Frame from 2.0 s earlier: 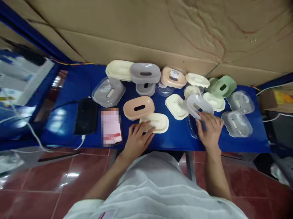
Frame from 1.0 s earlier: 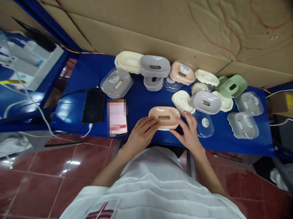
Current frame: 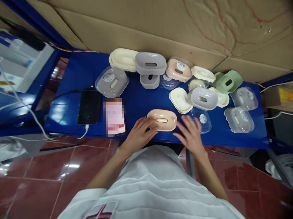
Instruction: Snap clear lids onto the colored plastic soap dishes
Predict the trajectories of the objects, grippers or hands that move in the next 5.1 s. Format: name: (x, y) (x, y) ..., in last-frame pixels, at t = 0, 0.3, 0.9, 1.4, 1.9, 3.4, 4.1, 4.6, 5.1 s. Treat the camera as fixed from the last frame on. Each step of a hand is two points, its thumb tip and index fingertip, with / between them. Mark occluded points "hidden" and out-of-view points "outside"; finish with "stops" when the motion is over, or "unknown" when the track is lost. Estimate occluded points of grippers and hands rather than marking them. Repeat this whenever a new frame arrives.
peach slotted soap dish: (162, 120) (161, 119) (161, 122) (162, 123) (163, 125) (103, 78) stops
clear lid with sticker: (202, 120) (198, 121) (160, 121) (161, 122) (163, 124) (99, 74) stops
gray slotted soap dish: (203, 99) (203, 99) (203, 99) (203, 99) (203, 99) (162, 114) (161, 112) (160, 117) (157, 124)
cream soap dish base: (180, 100) (180, 100) (180, 100) (180, 100) (180, 100) (180, 100) (164, 124) hidden hidden
clear lid with sticker: (169, 82) (169, 82) (169, 82) (169, 82) (169, 82) (169, 82) (169, 82) (169, 82) (168, 89)
left hand: (154, 131)/(159, 129) (152, 130)/(155, 128) (153, 132)/(156, 117) (155, 133)/(156, 119) (156, 136)/(158, 122) (155, 131)/(161, 121) (157, 124)/(160, 119) (156, 129)/(160, 124) (154, 134)/(156, 130)
right hand: (176, 133)/(177, 121) (196, 134)/(203, 123) (168, 134)/(162, 124) (166, 136)/(162, 124) (169, 137)/(165, 126) (165, 129)/(161, 122) (178, 124)/(177, 116) (170, 127)/(166, 119) (164, 101)/(168, 88)

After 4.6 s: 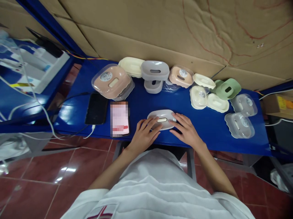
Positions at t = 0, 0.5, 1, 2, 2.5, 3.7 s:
gray slotted soap dish: (163, 119) (160, 126) (162, 128) (162, 127) (162, 126) (162, 121)
clear lid with sticker: (171, 86) (170, 94) (180, 112) (162, 125) (162, 125) (163, 120)
left hand: (158, 131)/(162, 126) (156, 136)/(158, 132) (158, 137)/(160, 124) (153, 137)/(158, 134) (153, 137)/(157, 136) (156, 132)/(158, 122)
right hand: (172, 130)/(168, 122) (166, 105)/(170, 92) (184, 121)/(187, 113) (169, 139)/(164, 133) (173, 137)/(163, 134) (169, 133)/(166, 125)

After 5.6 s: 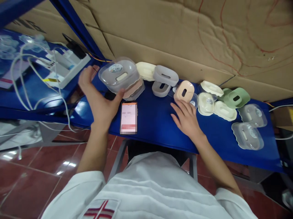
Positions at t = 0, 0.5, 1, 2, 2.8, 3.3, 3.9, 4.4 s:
gray slotted soap dish: (161, 89) (173, 97) (170, 106) (167, 121) (170, 127) (170, 132) (169, 129) (168, 130)
cream soap dish base: (146, 70) (146, 70) (146, 70) (175, 134) hidden hidden hidden hidden
clear lid with sticker: (193, 102) (193, 102) (193, 102) (193, 102) (193, 102) (196, 114) (171, 128) (170, 129)
peach slotted soap dish: (184, 92) (192, 93) stops
right hand: (173, 113)/(170, 102) (170, 105)/(171, 99) (153, 76)/(153, 76) (179, 143)/(176, 139) (175, 144)/(171, 139) (186, 118)/(198, 111) (173, 143)/(169, 130) (173, 142)/(167, 133)

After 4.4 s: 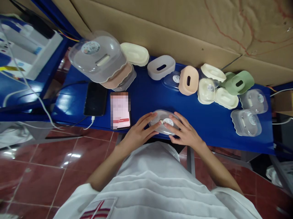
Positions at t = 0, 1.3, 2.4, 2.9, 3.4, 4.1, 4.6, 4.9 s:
gray slotted soap dish: (165, 122) (149, 96) (147, 93) stops
clear lid with sticker: (166, 122) (149, 93) (148, 90) stops
peach slotted soap dish: (189, 80) (189, 85) hidden (190, 88) (189, 84) (165, 117) stops
cream soap dish base: (136, 54) (136, 54) (152, 58) (170, 113) (166, 117) hidden hidden hidden
clear lid with sticker: (173, 81) (174, 92) (177, 95) (177, 95) (177, 95) (177, 95) (178, 96) (168, 117)
left hand: (156, 132)/(162, 123) (150, 107)/(146, 98) (161, 124)/(165, 120) (162, 127)/(168, 120) (158, 127)/(162, 123) (156, 129)/(162, 125) (158, 129)/(161, 120) (160, 130)/(158, 111)
right hand: (170, 134)/(163, 125) (176, 101)/(173, 94) (160, 63)/(160, 56) (184, 122)/(176, 110) (187, 101)/(189, 91) (173, 133)/(167, 128) (178, 109)/(181, 95) (170, 132)/(167, 118)

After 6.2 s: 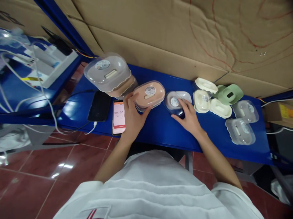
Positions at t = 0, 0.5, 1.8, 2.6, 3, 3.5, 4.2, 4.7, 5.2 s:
gray slotted soap dish: (147, 108) (159, 85) (155, 87) stops
peach slotted soap dish: (149, 96) (157, 73) stops
clear lid with sticker: (150, 92) (157, 69) stops
gray slotted soap dish: (180, 100) (180, 113) (174, 111) (176, 120) (172, 123) (171, 123) (171, 119) (172, 115) (179, 92)
clear lid with sticker: (174, 102) (175, 118) (154, 100) (154, 100) (154, 100) (156, 101) (172, 118) (173, 114) (181, 90)
cream soap dish base: (201, 101) (201, 101) (199, 110) (175, 129) hidden hidden hidden hidden hidden
clear lid with sticker: (204, 100) (204, 100) (204, 100) (204, 100) (204, 100) (204, 100) (204, 100) (204, 100) (200, 104)
left hand: (152, 107)/(139, 94) (159, 79)/(149, 67) (168, 124)/(171, 119) (168, 128)/(173, 126) (164, 132)/(168, 130) (153, 109)/(155, 100) (164, 128)/(171, 123) (163, 126)/(173, 120) (164, 132)/(172, 124)
right hand: (172, 115)/(178, 99) (174, 129)/(180, 113) (194, 122)/(197, 116) (181, 133)/(181, 125) (178, 136)/(175, 127) (179, 135)/(179, 124) (176, 133)/(180, 120) (178, 128)/(180, 116) (192, 112)/(199, 101)

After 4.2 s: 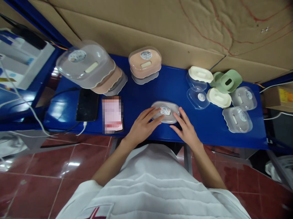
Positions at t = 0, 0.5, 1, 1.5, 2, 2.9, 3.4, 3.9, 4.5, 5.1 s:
gray slotted soap dish: (165, 113) (166, 109) (173, 83) stops
clear lid with sticker: (165, 111) (167, 107) (174, 80) stops
clear lid with sticker: (199, 98) (199, 98) (195, 95) (194, 99) (194, 99) (194, 99) (194, 99) (194, 99) (178, 108) (160, 117)
cream soap dish base: (201, 74) (201, 74) (201, 74) (202, 74) (164, 115) (157, 124) (155, 124) hidden hidden hidden
green slotted soap dish: (229, 82) (229, 82) (229, 82) (229, 82) (229, 82) (167, 114) (162, 114) (159, 115) (161, 117) (160, 118)
left hand: (159, 123)/(165, 117) (157, 121)/(167, 114) (159, 127)/(167, 118) (159, 129)/(166, 121) (153, 125)/(157, 122) (153, 126)/(156, 114) (153, 126)/(153, 115) (151, 127)/(153, 117) (154, 126)/(154, 111) (154, 127)/(153, 111)
right hand: (172, 126)/(174, 113) (173, 122)/(175, 109) (187, 103)/(195, 92) (202, 82)/(201, 80) (188, 108)/(188, 101) (182, 118)/(183, 108) (167, 127)/(163, 117) (163, 128)/(157, 121) (182, 120)/(185, 107) (166, 130)/(164, 118)

